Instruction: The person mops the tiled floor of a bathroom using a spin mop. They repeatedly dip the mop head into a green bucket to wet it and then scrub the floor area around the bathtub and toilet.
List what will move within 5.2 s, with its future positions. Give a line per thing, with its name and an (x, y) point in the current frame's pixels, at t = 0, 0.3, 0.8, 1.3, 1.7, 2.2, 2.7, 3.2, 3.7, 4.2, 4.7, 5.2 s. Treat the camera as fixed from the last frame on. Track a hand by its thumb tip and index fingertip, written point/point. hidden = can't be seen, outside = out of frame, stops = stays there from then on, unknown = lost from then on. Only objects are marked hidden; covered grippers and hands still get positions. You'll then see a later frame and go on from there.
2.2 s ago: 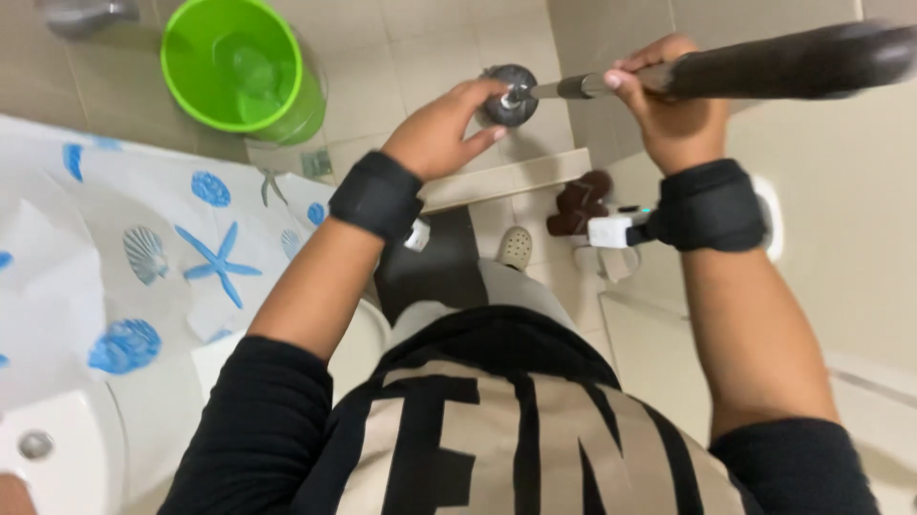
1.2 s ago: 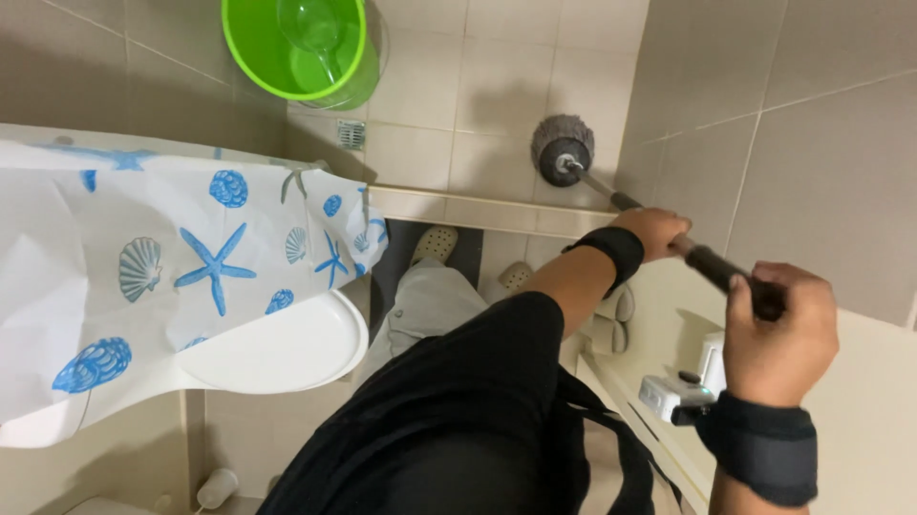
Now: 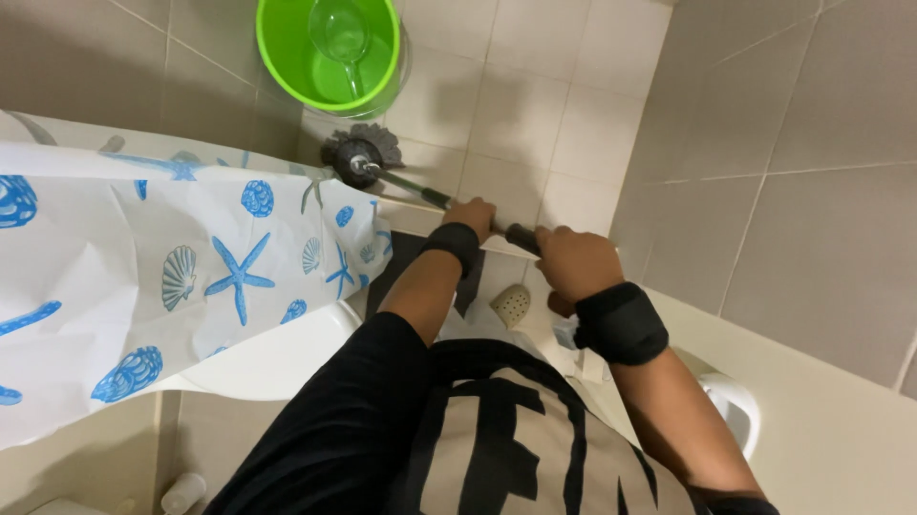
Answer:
spin mop with gray head: (436, 199) (511, 218) (630, 274) (617, 180) (546, 77) (549, 216) (552, 272) (478, 84) (522, 37) (674, 145) (603, 76) (492, 47)
left hand: (499, 231)/(488, 223) (562, 263)/(559, 261) (630, 342)/(638, 333) (622, 244)/(627, 231) (573, 144)/(570, 135) (592, 286)/(593, 278) (591, 331)/(597, 334) (516, 145)/(523, 134) (591, 86)/(587, 74) (698, 215)/(703, 212) (637, 144)/(638, 145) (540, 110)/(534, 100)
right hand: (545, 273)/(548, 242) (616, 316)/(622, 279) (670, 420)/(694, 400) (629, 311)/(653, 286) (594, 185)/(611, 150) (643, 342)/(654, 300) (636, 440)/(640, 397) (539, 197)/(540, 156) (606, 93)/(612, 62) (711, 260)/(739, 248) (666, 195)/(678, 165) (572, 145)/(581, 114)

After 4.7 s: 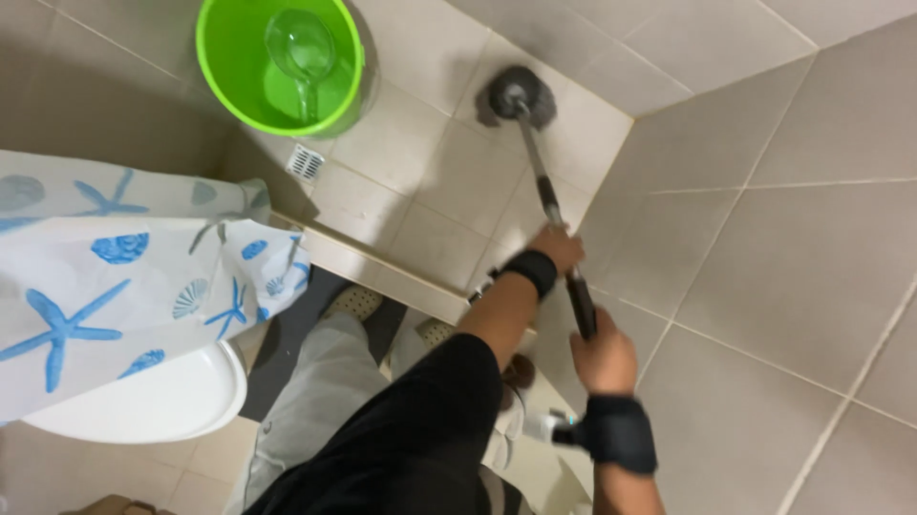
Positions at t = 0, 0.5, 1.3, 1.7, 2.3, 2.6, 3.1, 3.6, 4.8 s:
spin mop with gray head: (546, 192) (442, 138) (461, 267) (459, 233) (364, 241) (420, 300) (584, 333) (462, 304) (502, 351)
left hand: (566, 259)/(567, 259) (481, 204)/(478, 192) (490, 332)/(488, 318) (483, 277)/(485, 241) (390, 258)/(383, 242) (459, 349)/(473, 296) (618, 396)/(633, 334) (490, 321)/(471, 310) (537, 461)/(537, 426)
right hand: (574, 334)/(591, 307) (493, 269)/(510, 239) (521, 470)/(561, 425) (515, 488)/(555, 449) (500, 507)/(534, 471) (510, 513)/(545, 476) outside/(550, 503) outside/(540, 485) (516, 325)/(509, 321)

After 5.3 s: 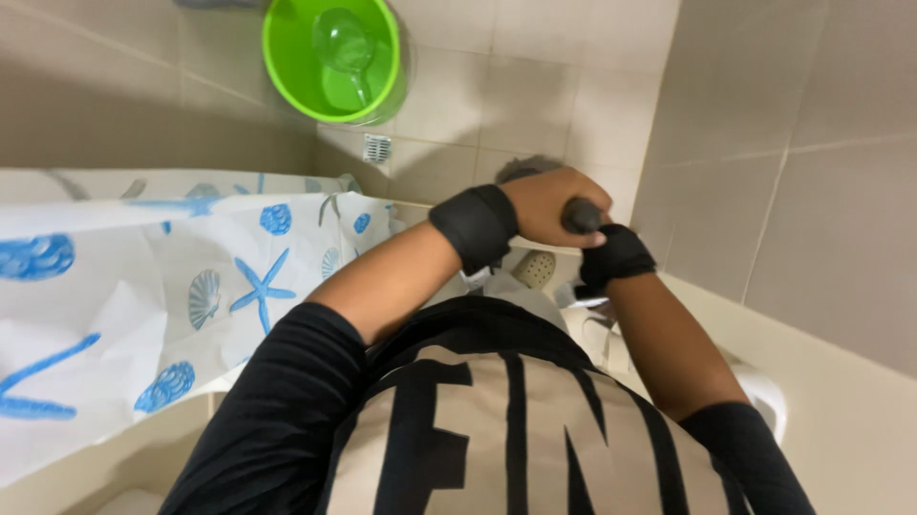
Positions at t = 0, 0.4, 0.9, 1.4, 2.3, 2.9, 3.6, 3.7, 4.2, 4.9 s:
spin mop with gray head: (562, 205) (467, 190) (517, 193) (604, 209) (633, 262) (667, 89) (527, 123) (520, 163) (520, 258) (449, 55)
left hand: (602, 245)/(590, 229) (526, 232)/(520, 218) (615, 256)/(630, 240) (627, 259)/(627, 246) (648, 362)/(645, 359) (683, 169)/(689, 163) (578, 185)/(564, 183) (584, 230)/(575, 222) (555, 348)/(565, 341) (497, 129)/(503, 116)
right hand: (598, 216)/(594, 211) (594, 207)/(592, 196) (603, 199)/(601, 184) (617, 228)/(614, 209) (665, 417)/(691, 403) (712, 203)/(723, 176) (593, 215)/(597, 192) (599, 261)/(602, 234) (603, 401)/(603, 362) (515, 168)/(508, 130)

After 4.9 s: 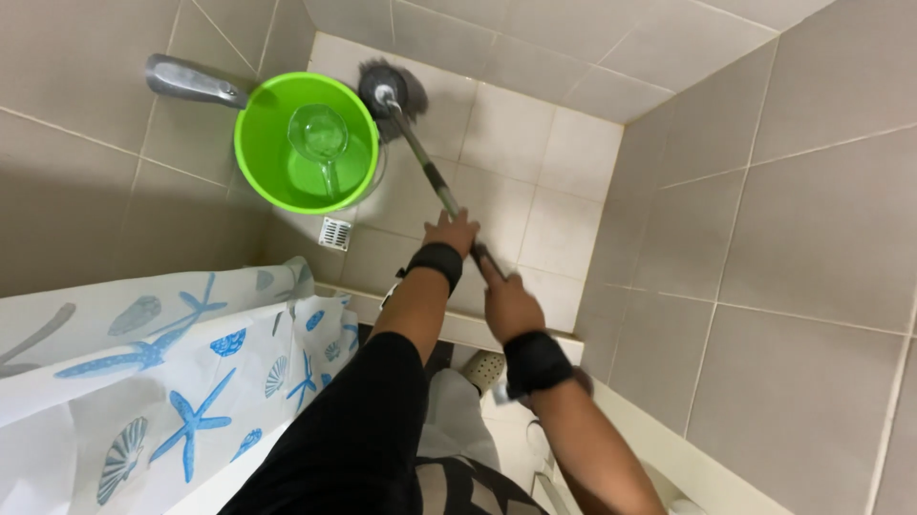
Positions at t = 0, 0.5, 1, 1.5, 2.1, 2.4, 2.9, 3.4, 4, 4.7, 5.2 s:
spin mop with gray head: (434, 177) (523, 323) (547, 364) (531, 188) (535, 358) (540, 392) (515, 359) (506, 352) (415, 349) (450, 355) (619, 413)
left hand: (470, 245)/(476, 233) (563, 406)/(556, 409) (570, 457)/(566, 456) (552, 248)/(561, 241) (547, 423)/(573, 409) (520, 371)/(540, 344) (466, 343)/(457, 328) (541, 387)/(562, 360) (479, 357)/(483, 337) (528, 390)/(510, 382) (661, 465)/(648, 450)
right hand: (492, 294)/(488, 258) (577, 506)/(584, 461) outside/(602, 509) (576, 303)/(586, 279) (602, 510)/(619, 472) (613, 492)/(624, 461) (571, 385)/(590, 365) (538, 406)/(544, 385) (473, 384)/(468, 368) (555, 429)/(534, 400) (694, 504)/(683, 478)

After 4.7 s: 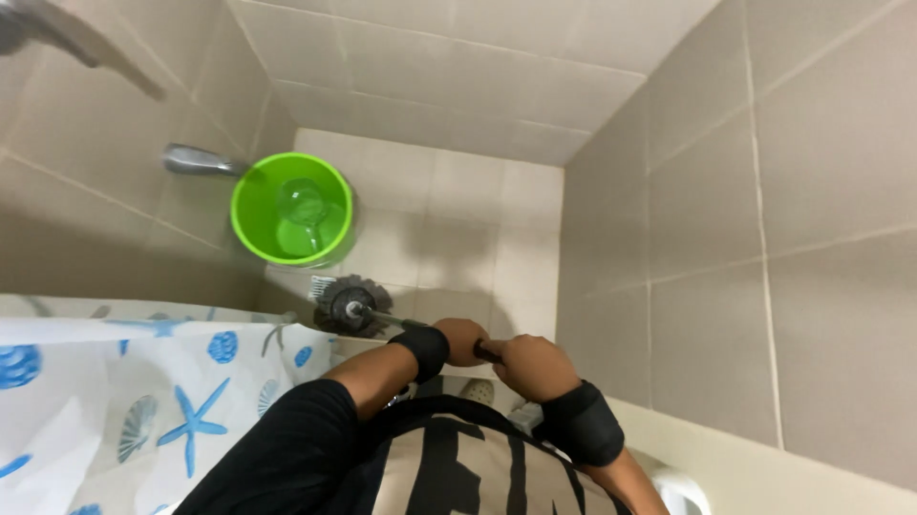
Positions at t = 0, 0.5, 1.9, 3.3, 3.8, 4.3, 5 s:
spin mop with gray head: (414, 328) (559, 352) (416, 334) (352, 318) (484, 336) (470, 308) (415, 283)
left hand: (490, 360)/(475, 358) (607, 399)/(599, 394) (517, 389)/(508, 379) (434, 358)/(433, 350) (552, 414)/(556, 412) (534, 388)/(546, 387) (475, 327)/(469, 322)
right hand: (500, 362)/(482, 344) (615, 397)/(607, 382) (524, 397)/(513, 381) (456, 370)/(446, 359) (582, 447)/(581, 410) (552, 421)/(557, 387) (477, 362)/(477, 326)

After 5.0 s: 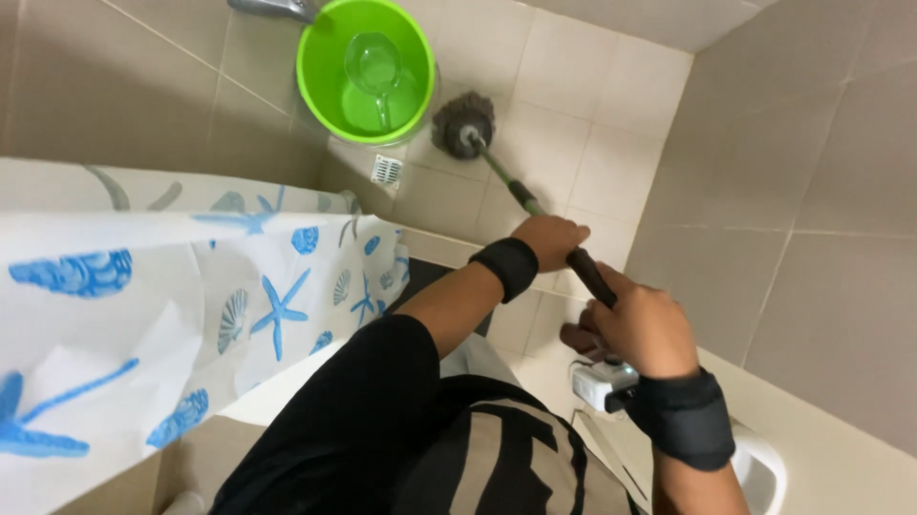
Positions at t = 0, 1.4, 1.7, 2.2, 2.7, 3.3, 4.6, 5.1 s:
spin mop with gray head: (521, 195) (593, 156) (686, 122) (724, 178) (680, 126) (603, 77) (527, 308) (534, 245)
left hand: (576, 253)/(569, 245) (614, 238)/(608, 238) (733, 231)/(735, 229) (741, 254)/(750, 259) (716, 195)/(723, 195) (619, 151)/(619, 149) (545, 317)/(535, 312) (556, 254)/(539, 249)
right hand: (596, 307)/(598, 263) (649, 290)/(664, 259) (809, 293)/(835, 251) (781, 288)/(803, 263) (772, 204)/(780, 194) (643, 174)/(655, 150) outside unknown

